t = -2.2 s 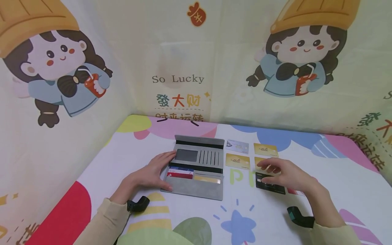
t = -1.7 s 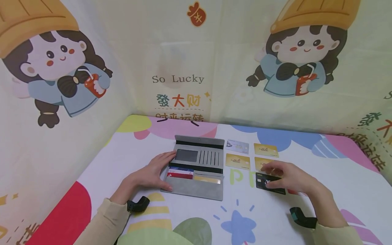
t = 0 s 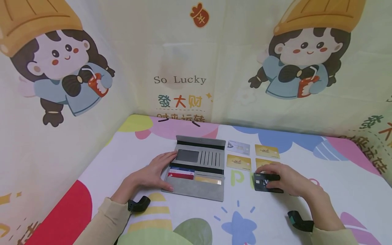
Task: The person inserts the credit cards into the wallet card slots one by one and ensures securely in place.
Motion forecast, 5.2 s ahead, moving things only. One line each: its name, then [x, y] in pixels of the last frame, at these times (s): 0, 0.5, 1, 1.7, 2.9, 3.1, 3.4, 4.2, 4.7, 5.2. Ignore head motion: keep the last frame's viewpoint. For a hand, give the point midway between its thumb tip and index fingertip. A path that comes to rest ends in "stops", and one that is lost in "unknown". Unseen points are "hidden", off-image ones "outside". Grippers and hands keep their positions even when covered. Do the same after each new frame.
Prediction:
black VIP card: [268, 183] [264, 180] [244, 171] [220, 166] [209, 171] stops
right hand: [262, 182] [258, 177] [239, 167] [215, 163] [202, 168] [204, 169] stops

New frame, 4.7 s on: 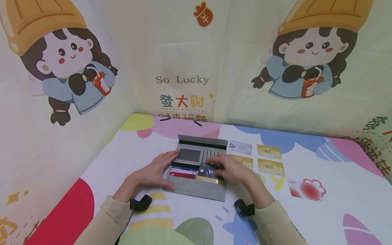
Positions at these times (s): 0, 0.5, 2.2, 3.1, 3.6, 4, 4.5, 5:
right hand: [209, 170] [207, 172] [209, 175] [208, 177] [207, 177] [210, 174] [214, 170] [221, 167]

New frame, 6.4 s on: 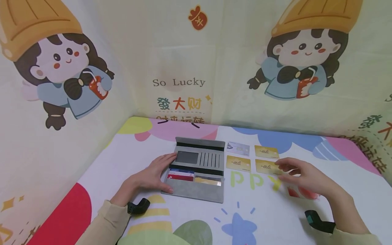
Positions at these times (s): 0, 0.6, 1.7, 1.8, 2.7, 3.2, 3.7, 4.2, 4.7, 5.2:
red and white card: [303, 191] [303, 191] [302, 190] [302, 190] [302, 190] [302, 189] [302, 188] [299, 186] [288, 179] [276, 173]
right hand: [278, 173] [293, 176] [301, 188] [301, 188] [302, 190] [300, 187] [300, 184] [296, 181] [285, 175] [274, 170]

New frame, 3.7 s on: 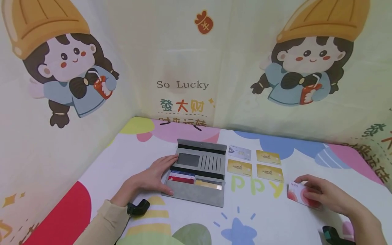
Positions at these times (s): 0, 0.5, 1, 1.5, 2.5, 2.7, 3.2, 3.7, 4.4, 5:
red and white card: [304, 195] [300, 192] [290, 185] [277, 178] [250, 170] [245, 168] [232, 166] [222, 167] [211, 171] [210, 172]
right hand: [301, 190] [297, 187] [287, 180] [276, 175] [249, 166] [244, 164] [229, 163] [219, 163] [208, 167] [207, 169]

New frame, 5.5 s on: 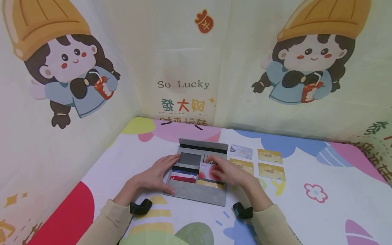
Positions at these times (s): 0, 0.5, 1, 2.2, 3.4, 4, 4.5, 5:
right hand: [207, 169] [209, 171] [209, 171] [209, 173] [207, 177] stops

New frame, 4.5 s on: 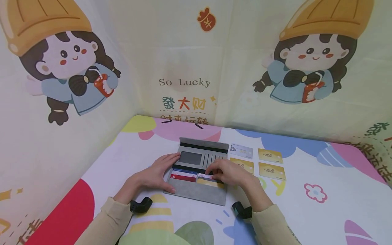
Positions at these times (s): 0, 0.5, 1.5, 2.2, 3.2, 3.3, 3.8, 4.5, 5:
right hand: [208, 178] [208, 178] [224, 166] [242, 162] [248, 170] [248, 170] [247, 166] stops

